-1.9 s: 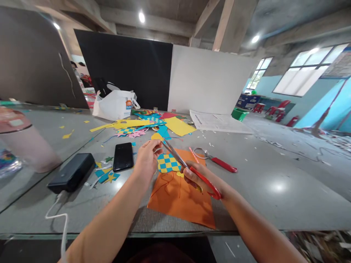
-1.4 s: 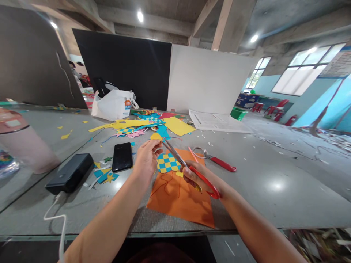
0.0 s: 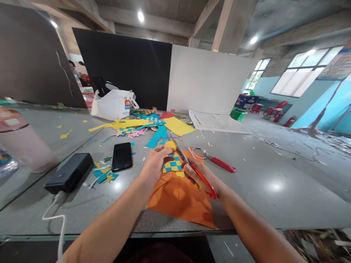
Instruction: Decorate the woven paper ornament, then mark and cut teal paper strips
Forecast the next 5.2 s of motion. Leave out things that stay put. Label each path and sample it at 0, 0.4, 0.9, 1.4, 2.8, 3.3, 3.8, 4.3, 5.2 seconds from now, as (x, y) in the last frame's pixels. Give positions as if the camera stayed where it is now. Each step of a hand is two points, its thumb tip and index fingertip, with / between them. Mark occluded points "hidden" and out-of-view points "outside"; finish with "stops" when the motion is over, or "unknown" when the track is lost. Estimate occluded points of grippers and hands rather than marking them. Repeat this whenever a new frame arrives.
right hand: (183, 165)/(183, 169) (184, 165)/(184, 169) (184, 166)/(186, 170) (183, 167)/(187, 171) (183, 167)/(188, 170) (182, 166)/(187, 170) (180, 166)/(184, 170) (180, 164)/(185, 172) (175, 167)/(182, 173)

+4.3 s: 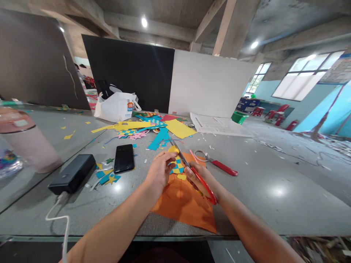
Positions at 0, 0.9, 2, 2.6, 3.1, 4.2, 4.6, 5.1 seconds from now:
large scissors with red and yellow handles: (193, 169) (192, 172) (193, 171) (194, 171) (194, 172) (207, 159) (208, 163) (217, 161)
larger yellow paper cutout: (173, 150) (172, 150) (171, 150) (170, 150) (168, 149) (172, 158) (179, 163) (186, 162)
left hand: (176, 154)/(172, 156) (174, 154)/(172, 154) (173, 154)/(171, 154) (171, 154)/(168, 154) (170, 154)/(166, 154) (179, 156)/(172, 158) (186, 161)/(178, 162) (193, 167)/(185, 167)
right hand: (183, 166)/(187, 175) (178, 169)/(184, 175) (180, 167)/(186, 175) (181, 167)/(187, 175) (181, 168)/(188, 176) (207, 161)/(207, 158) (205, 158)/(205, 154) (185, 162)/(188, 163)

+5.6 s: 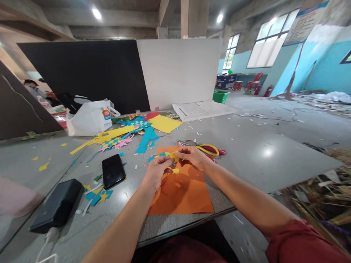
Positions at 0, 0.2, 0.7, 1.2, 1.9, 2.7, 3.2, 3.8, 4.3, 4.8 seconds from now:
larger yellow paper cutout: (174, 156) (173, 156) (172, 154) (172, 155) (179, 152) (178, 163) (178, 167) (176, 176) (190, 170) (178, 170)
left hand: (177, 160)/(175, 160) (177, 159)/(174, 159) (174, 158)/(170, 159) (174, 158)/(170, 160) (184, 175)/(182, 172) (181, 167)/(177, 163) (176, 163)/(172, 161) (168, 203)/(174, 197) (191, 208)/(196, 198) (178, 173)/(176, 175)
right hand: (175, 154)/(176, 156) (176, 152)/(177, 154) (177, 150)/(179, 152) (176, 152)/(179, 153) (176, 151)/(180, 153) (176, 156)/(179, 160) (181, 166)/(184, 167) (178, 178)/(181, 176) (193, 174)/(197, 171) (181, 174)/(184, 175)

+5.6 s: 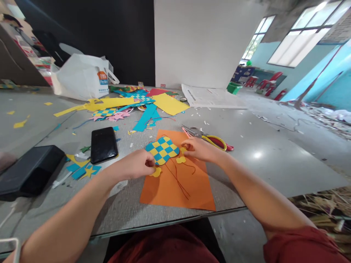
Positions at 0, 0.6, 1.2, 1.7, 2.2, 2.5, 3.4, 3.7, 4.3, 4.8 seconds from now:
small yellow paper cutout: (183, 150) (185, 151) (183, 156) (176, 157) (174, 154) (171, 152) stops
left hand: (152, 171)/(146, 172) (146, 168)/(145, 167) (164, 163)/(167, 166) (171, 158)/(172, 160) (176, 153)/(169, 150) (174, 153)/(168, 155) (173, 155)/(170, 157) (172, 156)/(169, 157) (172, 154)/(169, 155) (171, 153)/(168, 153)
right hand: (184, 152)/(182, 148) (188, 149)/(188, 150) (181, 152)/(185, 152) (177, 156)/(178, 155) (175, 151)/(173, 152) (176, 151)/(174, 150) (172, 153)/(173, 155) (172, 154)/(173, 154) (171, 153)/(176, 154) (172, 151)/(177, 153)

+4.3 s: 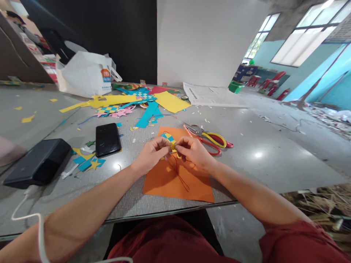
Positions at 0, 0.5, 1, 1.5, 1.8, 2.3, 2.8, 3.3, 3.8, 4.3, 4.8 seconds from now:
small yellow paper cutout: (173, 146) (173, 145) (173, 144) (174, 143) (176, 141) (182, 147) (183, 152) (191, 148) (195, 148) (188, 153) (187, 154)
left hand: (172, 149)/(170, 149) (172, 148)/(169, 148) (171, 146)/(167, 146) (171, 146)/(167, 146) (172, 149)/(169, 147) (171, 163)/(174, 169) (174, 156)/(177, 160) (173, 167)/(178, 171) (173, 169)/(163, 175) (171, 184)/(155, 182) (170, 187)/(161, 189)
right hand: (172, 147)/(176, 149) (173, 146)/(178, 148) (175, 144)/(180, 145) (177, 143)/(181, 143) (178, 141)/(182, 142) (183, 145)/(186, 146) (184, 149)/(187, 152) (191, 148)/(194, 147) (193, 149)/(197, 148) (187, 151)/(192, 152) (187, 151)/(191, 152)

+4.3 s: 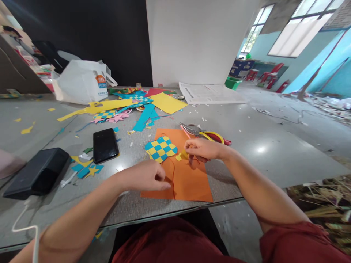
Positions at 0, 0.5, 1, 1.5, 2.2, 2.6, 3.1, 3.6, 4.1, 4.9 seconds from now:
small yellow paper cutout: (185, 154) (184, 155) (183, 156) (183, 155) (174, 159) (172, 161) (172, 158) (171, 156) (179, 159) (178, 159)
thin dark red string: (173, 179) (173, 179) (175, 184) (178, 186) (162, 176) (161, 175) (160, 179) (161, 180) (161, 184) (163, 186)
left hand: (169, 186)/(152, 185) (167, 189)/(159, 192) (170, 185)/(174, 188) (174, 185)/(171, 190) (161, 145)/(160, 147) (163, 146)/(161, 148) (170, 154)/(168, 154) (170, 153)/(169, 153) (160, 161)/(167, 164) (167, 164)/(175, 166)
right hand: (184, 152)/(188, 153) (183, 152)/(188, 153) (182, 153)/(187, 154) (184, 152)/(187, 154) (174, 159)/(176, 164) (174, 161)/(177, 165) (176, 159)/(180, 162) (173, 156)/(173, 157) (177, 155)/(177, 156) (179, 156)/(179, 158)

